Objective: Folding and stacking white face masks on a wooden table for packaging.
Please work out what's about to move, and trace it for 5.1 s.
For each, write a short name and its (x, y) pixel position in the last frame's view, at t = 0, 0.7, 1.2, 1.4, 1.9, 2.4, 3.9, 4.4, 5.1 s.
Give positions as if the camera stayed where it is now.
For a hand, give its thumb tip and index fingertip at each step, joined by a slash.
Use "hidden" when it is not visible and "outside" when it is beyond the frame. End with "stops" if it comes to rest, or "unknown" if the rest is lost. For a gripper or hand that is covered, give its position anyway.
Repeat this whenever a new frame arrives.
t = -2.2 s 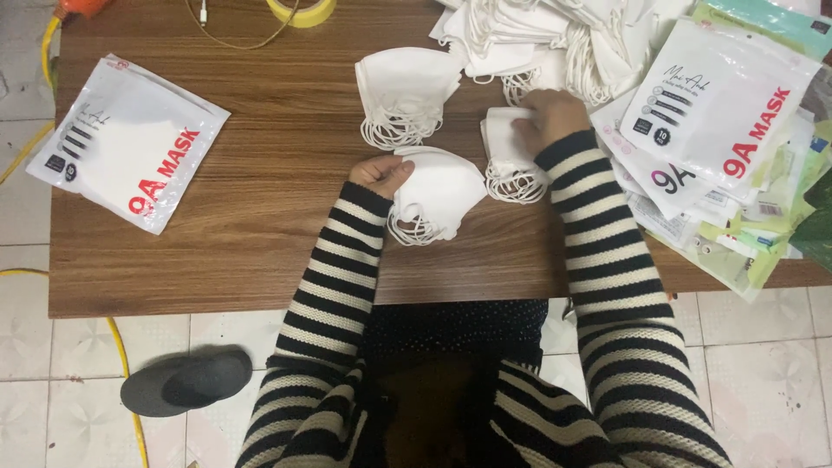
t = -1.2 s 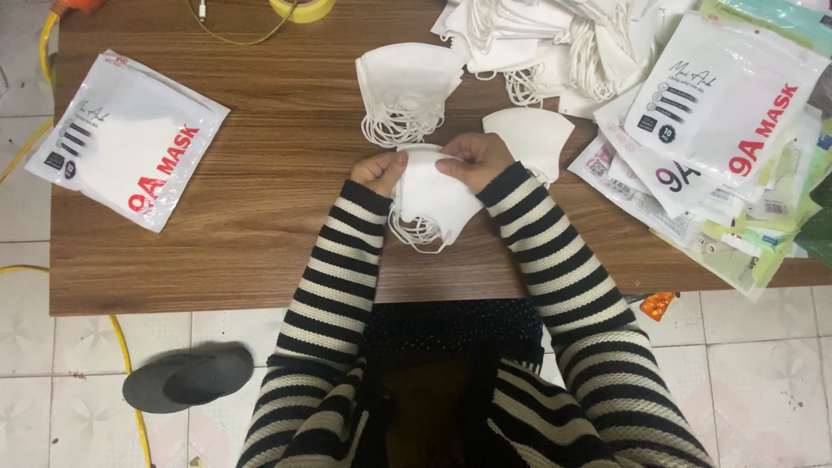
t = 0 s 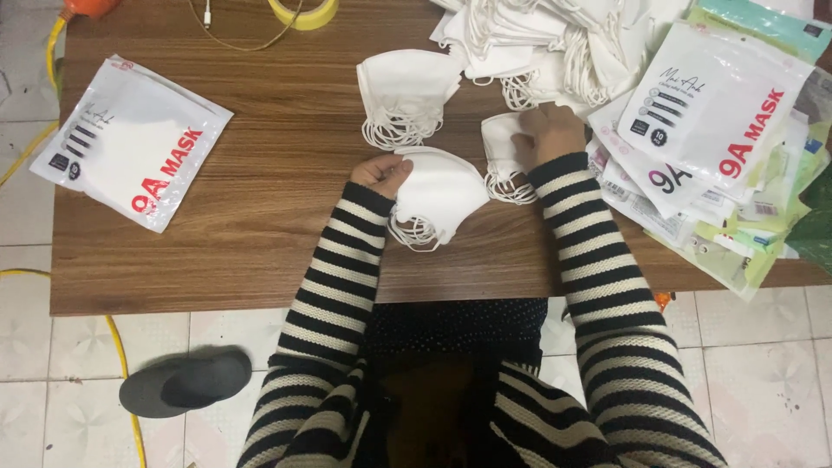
stack of white folded masks: (435, 194) (436, 195) (415, 203) (423, 201) (429, 201) stops
white folded mask: (512, 143) (506, 143) (454, 201) (491, 208) (434, 195) hidden hidden hidden hidden
white folded mask: hidden hidden (529, 138) (529, 138) (529, 138) (529, 138) (444, 196) (433, 194) (432, 194)
right hand: (523, 138)/(523, 121) (522, 129)/(526, 122) (454, 175)/(457, 168) (475, 175)/(476, 165) (438, 166)/(444, 162) (459, 151)/(464, 141) (449, 169)/(455, 168) (433, 168)/(442, 168) (433, 168)/(443, 167)

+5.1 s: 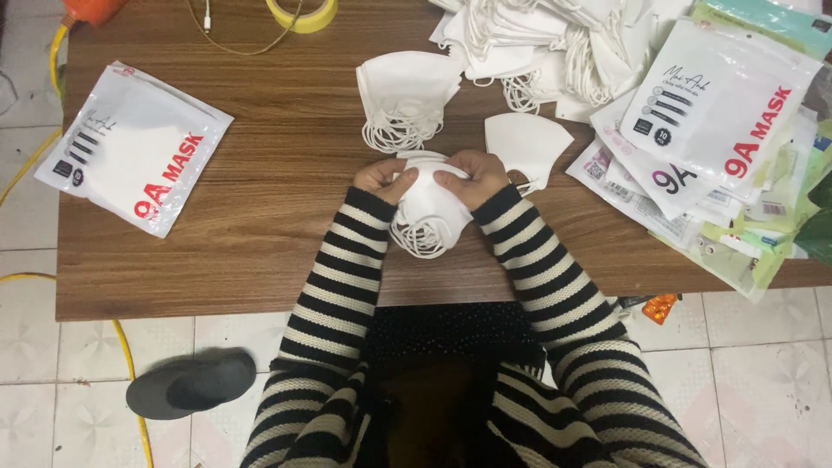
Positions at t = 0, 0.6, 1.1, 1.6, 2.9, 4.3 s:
white folded mask: hidden hidden hidden hidden (512, 144) (442, 195)
left hand: (422, 168)/(420, 166) (406, 162)/(405, 142) (414, 168)/(421, 158) (419, 173)/(424, 166) (414, 165)/(415, 166) (424, 163)/(421, 167)
right hand: (434, 171)/(445, 170) (527, 141)/(540, 102) (525, 141)/(539, 115) (529, 137)/(536, 121) (523, 145)/(536, 114) (456, 168)/(463, 164)

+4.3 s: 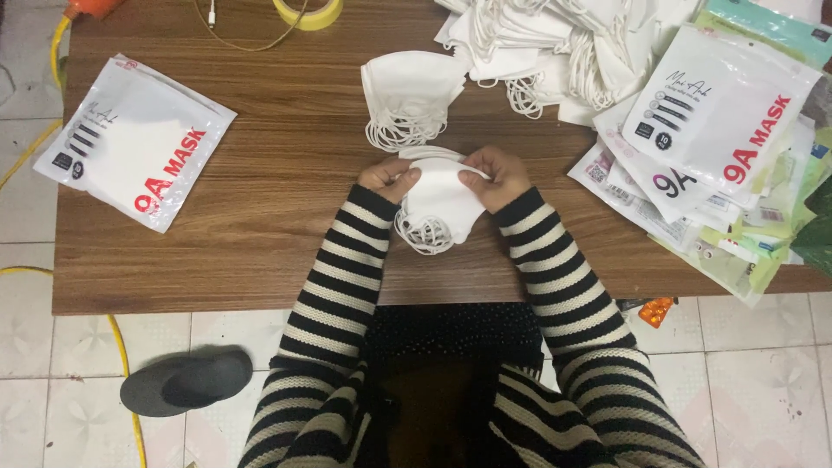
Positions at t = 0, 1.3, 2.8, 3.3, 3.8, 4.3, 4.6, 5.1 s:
stack of white folded masks: (437, 198) (354, 182) (348, 182) (349, 181) (360, 182) (415, 180) (416, 180) (407, 180)
bundle of white masks with ear loops: (411, 97) (411, 97) (411, 107) (560, 85) (543, 142) (525, 148) stops
thick stack of white masks: hidden (488, 166) (531, 145) (531, 145) hidden hidden hidden hidden
white folded mask: hidden hidden hidden hidden hidden (526, 122) (524, 123) (485, 156)
left hand: (427, 163)/(423, 167) (328, 148)/(336, 143) (331, 146)/(340, 140) (329, 146)/(337, 139) (340, 145)/(348, 144) (372, 152)/(376, 148) (376, 152)/(380, 147) (381, 151)/(386, 146)
right hand: (459, 169)/(465, 165) (460, 195)/(455, 170) (417, 141)/(403, 113) (552, 112)/(560, 84) (523, 174)/(522, 134) (524, 132)/(535, 87) (535, 124)/(540, 93) (496, 139)/(503, 127)

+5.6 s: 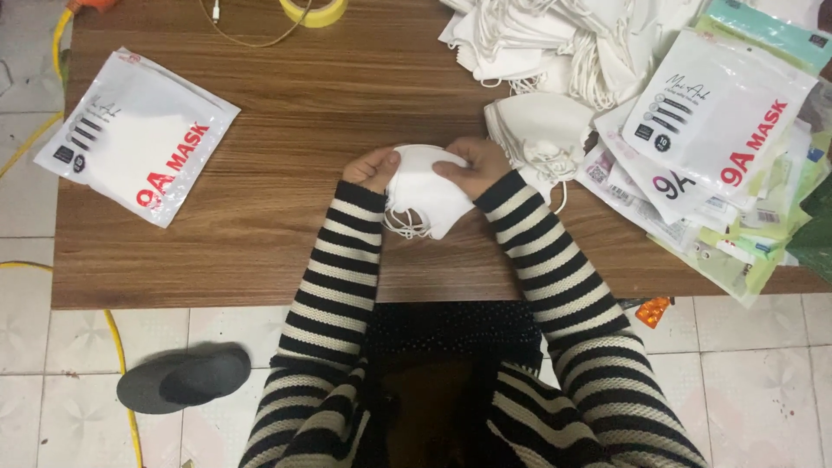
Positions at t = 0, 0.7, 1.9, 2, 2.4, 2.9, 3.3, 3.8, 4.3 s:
white folded mask: (541, 124) (541, 124) (541, 124) (524, 124) (505, 150) (419, 184) (416, 183) hidden hidden
right hand: (431, 162)/(441, 162) (462, 138)/(471, 118) (532, 124)/(547, 91) (535, 123)/(545, 95) (533, 114)/(548, 103) (437, 154)/(444, 150) (427, 159)/(437, 154) (527, 123)/(551, 80) (532, 119)/(544, 95)

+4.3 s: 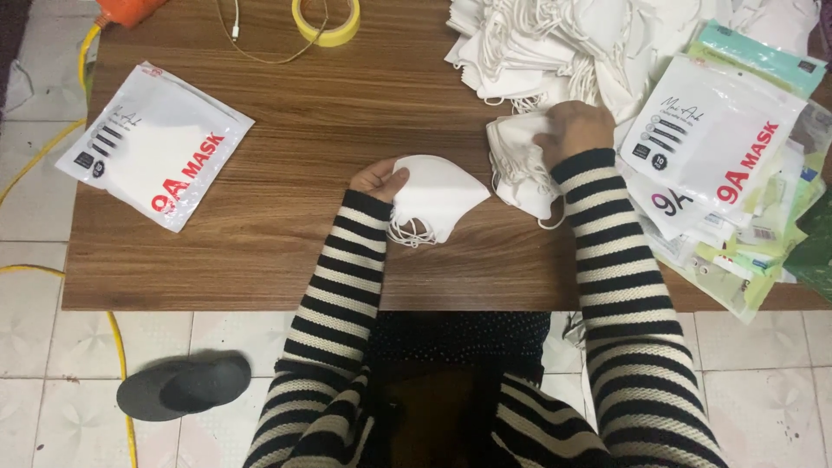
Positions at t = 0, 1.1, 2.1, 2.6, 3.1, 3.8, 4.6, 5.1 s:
white folded mask: (525, 137) (433, 192) hidden hidden hidden hidden hidden hidden
white folded mask: hidden (533, 136) (533, 136) (524, 136) (525, 137) (536, 144) (446, 191) (430, 190)
right hand: (536, 136)/(548, 114) (437, 168)/(446, 169) (530, 142)/(544, 116) (536, 138)/(548, 119) (540, 137)/(550, 133) (555, 121)/(560, 114) (464, 160)/(459, 156) (443, 161)/(444, 159)

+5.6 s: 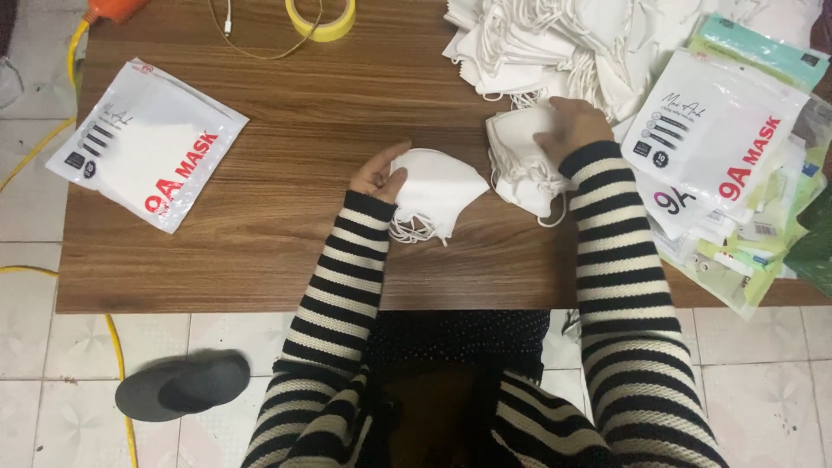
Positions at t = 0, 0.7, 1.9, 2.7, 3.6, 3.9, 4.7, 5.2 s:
stack of white folded masks: (434, 192) (432, 186) (427, 189) (423, 188) (420, 193) (415, 180) (410, 168) (421, 169)
white folded mask: (524, 134) (530, 133) (424, 173) hidden hidden hidden hidden hidden
white folded mask: hidden hidden (517, 141) (517, 141) (520, 132) (517, 122) (468, 165) (424, 169)
left hand: (403, 165)/(403, 141) (404, 174)/(412, 157) (404, 159)/(407, 160) (394, 162)/(397, 157) (391, 166)/(394, 162) (386, 155)/(389, 153) (389, 134)/(394, 135) (404, 135)/(409, 129)
right hand: (537, 137)/(551, 102) (551, 126)/(551, 117) (531, 133)/(545, 97) (527, 150)/(533, 131) (534, 140)/(545, 123) (530, 130)/(539, 110) (478, 141)/(483, 130) (428, 140)/(434, 140)

